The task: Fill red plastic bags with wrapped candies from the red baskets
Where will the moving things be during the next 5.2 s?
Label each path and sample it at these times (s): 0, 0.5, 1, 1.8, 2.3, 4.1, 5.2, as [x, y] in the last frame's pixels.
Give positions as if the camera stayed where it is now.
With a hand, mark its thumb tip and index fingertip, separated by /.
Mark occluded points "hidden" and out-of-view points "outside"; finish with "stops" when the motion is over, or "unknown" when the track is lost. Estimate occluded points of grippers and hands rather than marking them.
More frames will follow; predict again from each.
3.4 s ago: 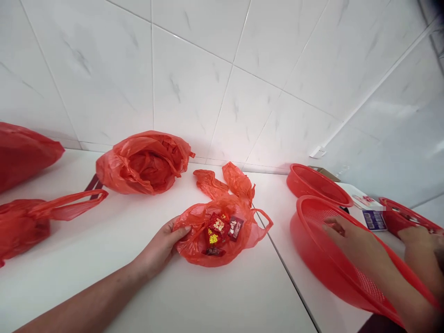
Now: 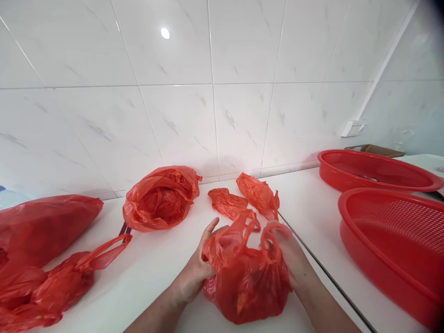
red plastic bag with candies: [246, 277] [237, 280] [243, 294] [237, 291] [243, 292] outside outside
red plastic bag with loop handles: [228, 203] [228, 203] [228, 203] [228, 203] [228, 203] [231, 208] [224, 229]
left hand: [224, 264]/[224, 227] [232, 249]/[233, 250] unknown
right hand: [270, 228]/[269, 234] [237, 267]/[233, 238] [242, 265]/[248, 271] [243, 264]/[233, 255] [250, 255]/[239, 246] [256, 237]/[257, 234] [236, 261]/[231, 259]

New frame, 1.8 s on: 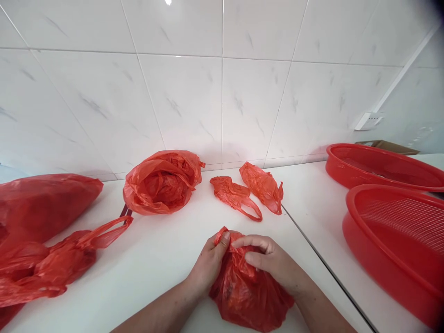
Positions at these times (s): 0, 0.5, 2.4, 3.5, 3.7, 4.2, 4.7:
red plastic bag with candies: [248, 287] [252, 286] outside [3, 320] stops
red plastic bag with loop handles: [232, 193] [232, 193] [232, 197] [226, 217] [236, 221] [235, 229] [236, 224]
left hand: [231, 231]/[242, 237] [243, 249]/[255, 242] [108, 307]/[122, 296] [220, 242]/[226, 228] [218, 220]/[222, 224] [206, 220]/[207, 225] [211, 222]/[216, 223]
right hand: [246, 253]/[235, 244] [252, 244]/[241, 235] [257, 227]/[258, 224] [238, 250]/[233, 247] [246, 239]/[247, 216] [270, 220]/[268, 215] [258, 220]/[252, 219]

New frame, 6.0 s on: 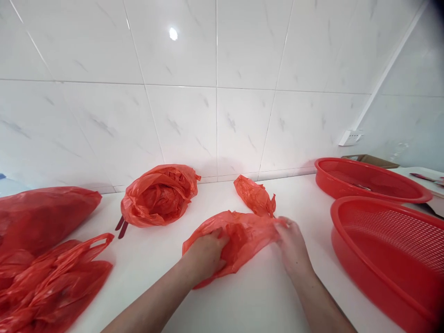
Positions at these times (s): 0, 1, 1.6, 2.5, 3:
red plastic bag with loop handles: [232, 240] [241, 262] [242, 262] [237, 253] [235, 245]
left hand: [222, 260]/[228, 246] [218, 268]/[234, 251] [216, 255]/[223, 224] [224, 274]/[231, 279] [213, 257]/[218, 255]
right hand: [273, 223]/[276, 217] [261, 278]/[264, 271] unknown

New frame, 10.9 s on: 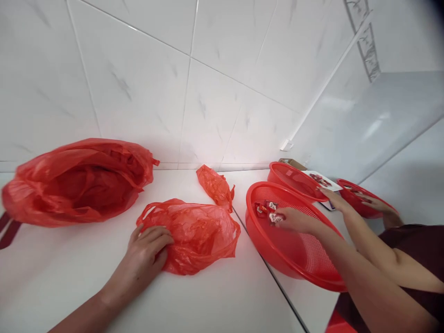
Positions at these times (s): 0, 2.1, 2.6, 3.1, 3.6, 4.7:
red plastic bag with loop handles: [194, 236] [193, 238] [191, 241] [183, 246] [184, 242] [182, 245]
handful of wrapped candies: [275, 216] [179, 250] stops
red and gold candy packet: [261, 210] hidden hidden [192, 231] [194, 233] [190, 232]
dark red and white wrapped candy: [271, 206] hidden hidden [174, 230] stops
left hand: [162, 246]/[173, 246] [170, 249]/[179, 251] [170, 255]/[182, 259] [178, 271]/[177, 277] [173, 252]/[178, 249] [183, 256]/[173, 222]

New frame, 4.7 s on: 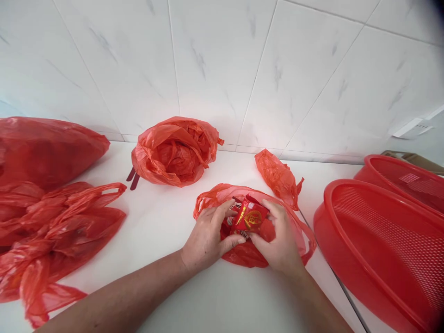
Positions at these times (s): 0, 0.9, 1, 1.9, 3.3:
red and gold candy packet: [250, 216] [241, 212] [242, 212] [238, 216] [258, 207]
left hand: [243, 238]/[236, 203] [233, 225]/[227, 195] [233, 225]/[228, 194] [230, 220]/[223, 191] [232, 223]/[232, 200]
right hand: [253, 230]/[261, 200] [244, 230]/[254, 202] [245, 229]/[255, 201] [244, 232]/[253, 203] [264, 217]/[268, 201]

